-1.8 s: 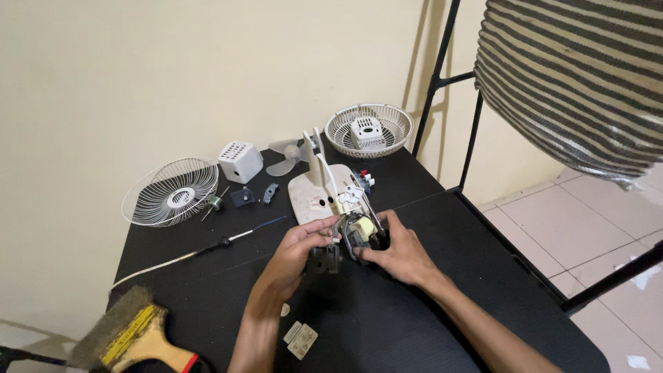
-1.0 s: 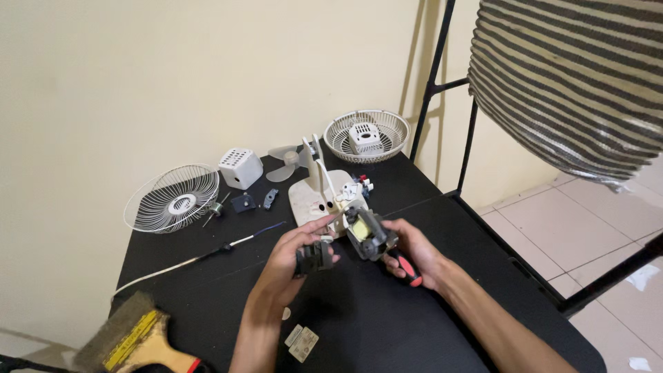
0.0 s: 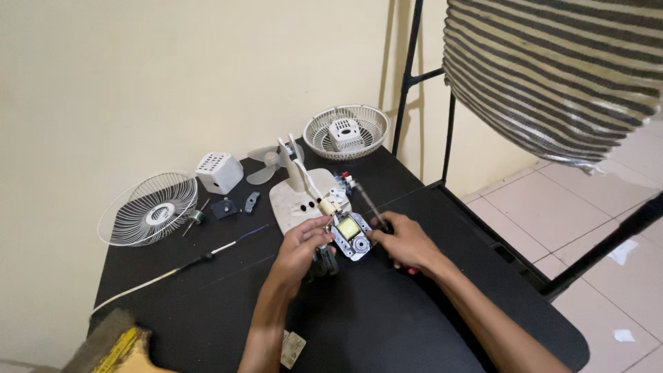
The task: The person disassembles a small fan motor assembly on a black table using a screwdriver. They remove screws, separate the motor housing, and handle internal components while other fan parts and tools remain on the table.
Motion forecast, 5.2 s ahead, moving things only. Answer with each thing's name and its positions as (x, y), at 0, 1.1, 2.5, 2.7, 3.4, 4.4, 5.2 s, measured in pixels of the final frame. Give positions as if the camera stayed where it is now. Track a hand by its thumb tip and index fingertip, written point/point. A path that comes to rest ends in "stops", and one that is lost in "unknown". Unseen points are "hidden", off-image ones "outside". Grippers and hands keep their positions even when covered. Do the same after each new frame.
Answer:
red and black screwdriver: (384, 224) (394, 266) (391, 263) (393, 269) (390, 262) stops
dark grey motor housing: (322, 261) (325, 266) (324, 264) (328, 263) (329, 261) (338, 260) (339, 262)
left hand: (329, 236)/(333, 220) (327, 233)/(331, 217) (326, 231)/(330, 218) (330, 231)/(332, 217) (329, 232)/(329, 217) (330, 233)/(336, 201) (334, 233)/(336, 201)
right hand: (371, 233)/(375, 225) (388, 270)/(383, 259) (390, 266)/(382, 257) (393, 256)/(375, 265) (389, 265)/(379, 255) stops

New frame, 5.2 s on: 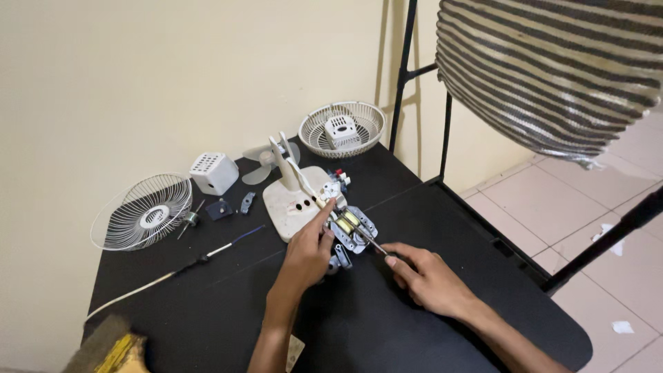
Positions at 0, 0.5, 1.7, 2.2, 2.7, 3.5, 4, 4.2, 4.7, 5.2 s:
dark grey motor housing: (335, 261) (322, 254) (322, 254) (322, 254) (322, 254) (326, 255) (326, 254) (319, 251) stops
left hand: (330, 232)/(332, 199) (321, 195)/(296, 185) (335, 189)/(330, 193) (335, 189)/(329, 193) (334, 191)/(328, 200) (333, 189)/(327, 198) (332, 188)/(332, 198) (331, 189)/(333, 192) (329, 187)/(331, 193) (326, 188)/(330, 193)
right hand: (390, 261)/(378, 251) (393, 259)/(378, 250) (390, 259)/(374, 253) (383, 265)/(378, 242) (391, 271)/(381, 256) (382, 261)/(380, 241) (396, 266)/(385, 250) (400, 249)/(379, 248) (386, 248)/(371, 254) (388, 260)/(389, 241)

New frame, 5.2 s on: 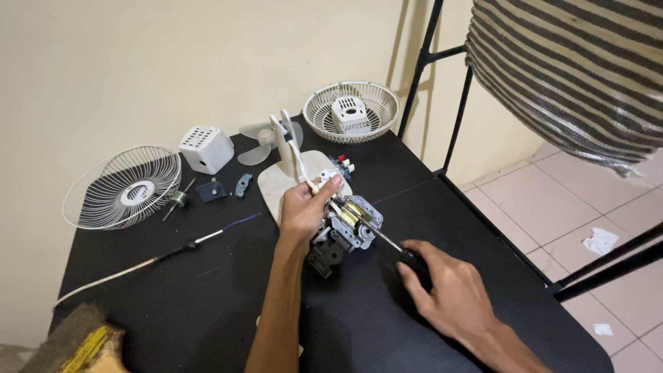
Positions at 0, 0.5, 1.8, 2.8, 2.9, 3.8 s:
right hand: (403, 265)/(406, 244) (422, 247)/(389, 270) (422, 244)/(396, 278) (406, 270)/(392, 264) (419, 249)/(388, 270) (396, 270)/(416, 267)

